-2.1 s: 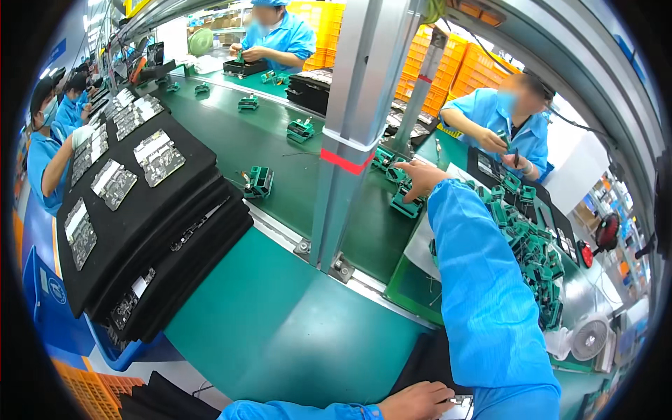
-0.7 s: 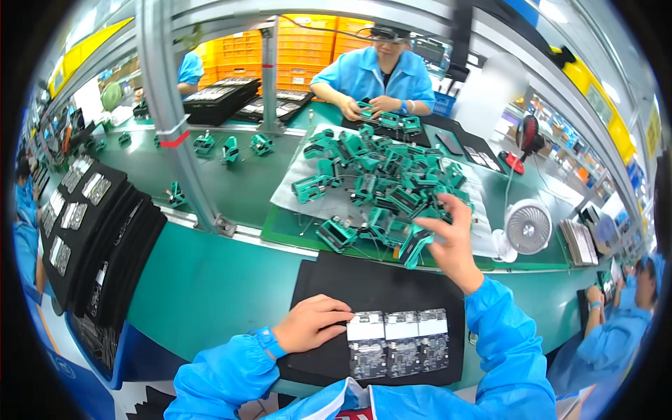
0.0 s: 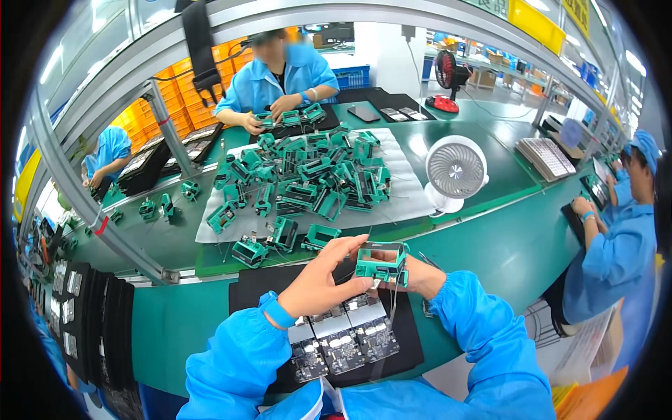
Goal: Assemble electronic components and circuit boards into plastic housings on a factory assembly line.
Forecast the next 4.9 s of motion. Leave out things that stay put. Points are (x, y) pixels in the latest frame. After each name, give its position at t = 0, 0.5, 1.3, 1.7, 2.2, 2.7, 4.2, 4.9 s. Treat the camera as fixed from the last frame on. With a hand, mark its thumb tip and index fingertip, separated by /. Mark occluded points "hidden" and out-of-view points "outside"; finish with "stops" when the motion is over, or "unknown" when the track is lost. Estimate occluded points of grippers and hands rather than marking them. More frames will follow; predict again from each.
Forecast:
green plastic housing: (381, 262) (365, 268) (352, 269) (356, 279) (355, 278) (364, 278) (366, 273) (366, 273)
green plastic housing: (321, 237) (321, 237) (321, 237) (321, 237) (321, 237) (321, 237) (322, 231) (315, 258)
small black and green tool: (428, 309) (428, 309) (399, 288) (399, 291) (400, 296) (400, 301) (379, 334) (359, 343)
left hand: (369, 285)/(366, 236) (366, 287)/(354, 250) (364, 291)/(345, 252) (356, 297)/(349, 262) (357, 298)/(351, 260) (361, 298)/(360, 258) (345, 243)/(341, 217) (309, 270)/(297, 240)
right hand: (370, 270)/(352, 256) (407, 288)/(407, 275) (385, 305)/(384, 297) (376, 357)/(377, 344) (373, 359)/(372, 345) (390, 312)/(387, 303) (381, 340)/(377, 332) (368, 348)/(358, 339)

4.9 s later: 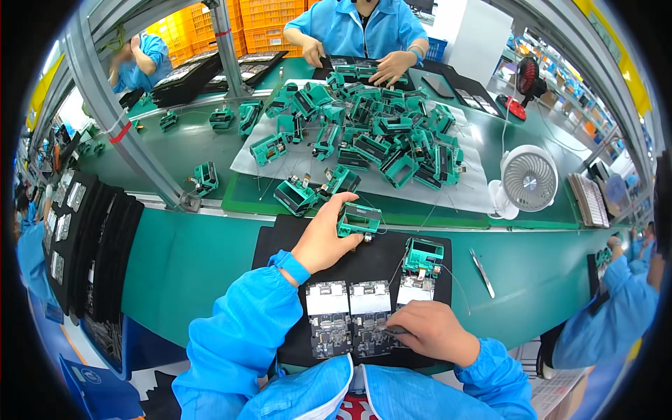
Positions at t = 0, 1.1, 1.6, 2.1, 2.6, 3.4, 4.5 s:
green plastic housing: (359, 219) (374, 257) (371, 259) (371, 260) (372, 260) (378, 264) (368, 256)
small black and green tool: (397, 330) hidden hidden hidden hidden hidden (410, 322)
left hand: (358, 233)/(353, 196) (372, 282)/(376, 238) (371, 282)/(372, 241) (370, 283)/(372, 242) (370, 283)/(373, 242) (365, 282)/(382, 236) (358, 237)/(340, 204)
right hand: (397, 335)/(393, 324) (385, 346)/(377, 331) (383, 345)/(375, 329) (383, 343)/(375, 328) (382, 343)/(375, 328) (386, 299)/(377, 290) (414, 325)/(407, 310)

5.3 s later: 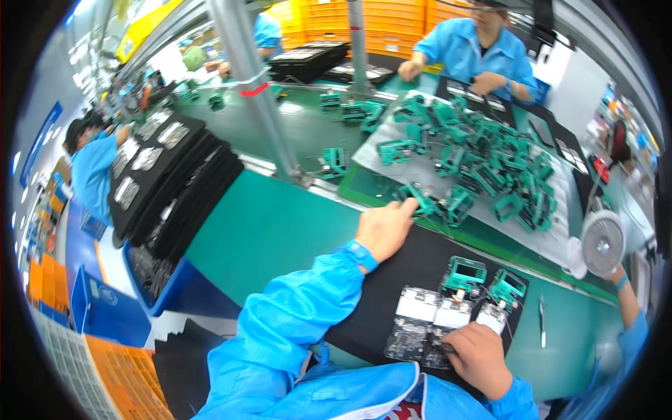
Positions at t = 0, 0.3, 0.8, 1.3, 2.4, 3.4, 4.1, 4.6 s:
green plastic housing: (417, 199) (415, 197) (404, 261) (403, 263) (422, 270) (429, 276) (420, 260) (414, 260)
green plastic housing: (458, 205) (458, 205) (458, 205) (458, 205) (458, 205) (458, 205) (458, 205) (445, 210)
small black and green tool: (447, 348) (445, 346) (431, 352) hidden hidden hidden (483, 339) (526, 357)
left hand: (413, 223)/(413, 204) (409, 214)/(409, 206) (384, 249)/(397, 248) (396, 274)/(408, 238) (418, 294)/(426, 249) (409, 287)/(438, 250) (418, 281)/(416, 229) (440, 224)/(448, 187)
right hand: (449, 351)/(448, 343) (446, 353)/(444, 341) (432, 355)/(429, 345) (404, 368)/(405, 357) (408, 361)/(413, 347) (428, 308)/(427, 298) (469, 343)/(477, 328) (525, 360)/(544, 340)

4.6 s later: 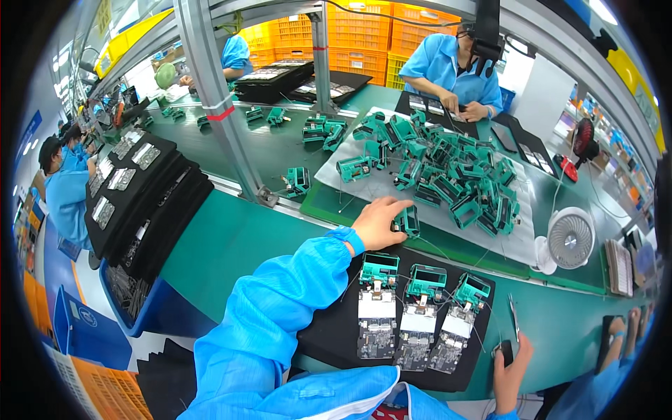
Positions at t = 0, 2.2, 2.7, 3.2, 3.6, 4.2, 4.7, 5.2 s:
green plastic housing: (471, 291) (588, 310) hidden hidden hidden hidden hidden hidden
green plastic housing: (405, 220) (397, 200) stops
black foam mat with three circuit boards: (401, 313) (577, 329) hidden hidden hidden hidden hidden hidden
stack of black foam mats with circuit boards: (147, 205) (147, 205) (147, 205) (156, 218) (164, 217) (196, 260) (219, 279) (218, 275)
black foam mat: (127, 185) (127, 185) (127, 185) (135, 189) (143, 186) (171, 226) (193, 242) (192, 239)
circuit board with white label: (103, 212) (103, 212) (103, 212) (111, 212) (117, 211) (133, 261) (146, 286) (151, 288)
circuit board with white label: (121, 178) (121, 178) (121, 178) (128, 178) (134, 176) (157, 211) (173, 228) (173, 226)
circuit board with white label: (145, 155) (145, 155) (145, 155) (149, 155) (159, 151) (185, 181) (212, 188) (212, 185)
left hand: (403, 234)/(408, 198) (295, 302)/(300, 289) (169, 301)/(160, 297) (133, 272)/(139, 268) (138, 268)/(145, 259) (170, 322)/(178, 311) (191, 346)/(209, 334) (156, 347)/(157, 331)
right hand: (503, 356)/(521, 336) (586, 353)/(593, 349) (461, 265)/(455, 256) (220, 182)/(223, 169) (220, 151)/(227, 150) (278, 185)/(269, 187) (305, 203)/(290, 200) (290, 182)/(282, 167)

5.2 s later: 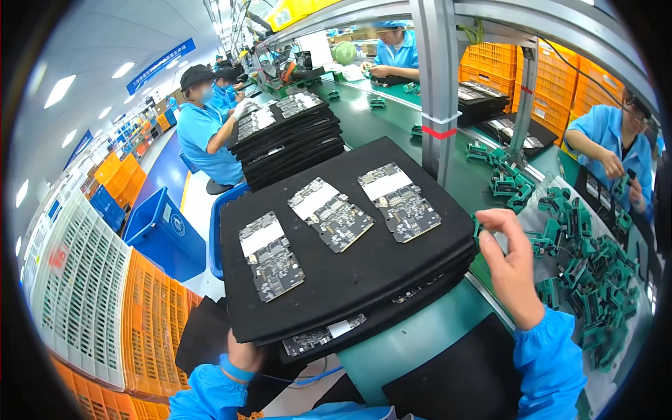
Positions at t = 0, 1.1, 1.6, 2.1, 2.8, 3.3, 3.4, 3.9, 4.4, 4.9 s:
black foam mat: (341, 233) (335, 234) (335, 234) (356, 224) (487, 394) stops
circuit board with white label: (271, 256) (283, 263) (283, 258) (306, 255) (445, 406) (471, 402) (470, 400) (464, 387) stops
circuit board with white label: (330, 214) (329, 213) (329, 213) (344, 216) (495, 408) (488, 417) (488, 417) (493, 414) stops
circuit board with white label: (399, 202) (382, 203) (385, 198) (402, 210) outside outside outside outside outside outside
left hand: (240, 308)/(251, 293) (292, 285)/(291, 233) (291, 289)/(277, 233) (266, 296)/(243, 241) (418, 382)/(456, 332) outside/(499, 386) (452, 417)/(492, 382) outside outside outside
right hand: (481, 238)/(478, 217) (363, 201)/(378, 169) (360, 182)/(380, 160) (447, 159)/(453, 152) outside/(568, 414) (490, 414)/(518, 379) (477, 414)/(504, 379) outside outside outside

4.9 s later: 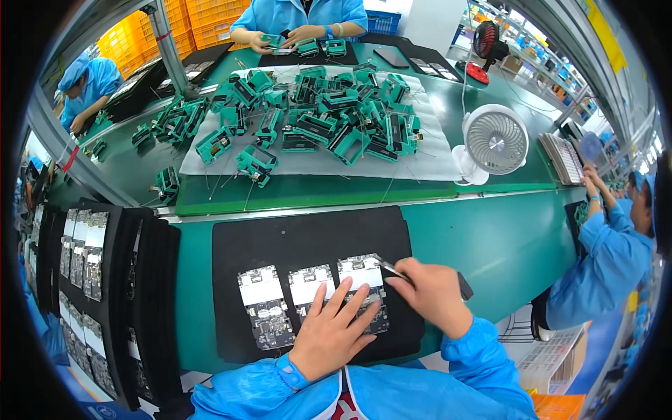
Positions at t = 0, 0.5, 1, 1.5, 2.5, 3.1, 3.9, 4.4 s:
metal tweezers: (395, 271) (365, 281) (368, 280) (332, 285) (267, 291) (352, 275) (435, 251) (435, 251)
left hand: (371, 338)/(379, 304) (378, 339)/(383, 308) (368, 342)/(373, 309) (334, 346)/(327, 310) (309, 341)/(294, 311) (301, 342)/(288, 314) (287, 338)/(279, 315) (280, 336)/(273, 313)
right hand: (398, 275)/(408, 269) (377, 289)/(376, 278) (376, 293)/(375, 283) (330, 300)/(333, 295) (287, 298)/(288, 289) (283, 313)/(270, 282) (454, 229)/(457, 223) (489, 269)/(490, 267)

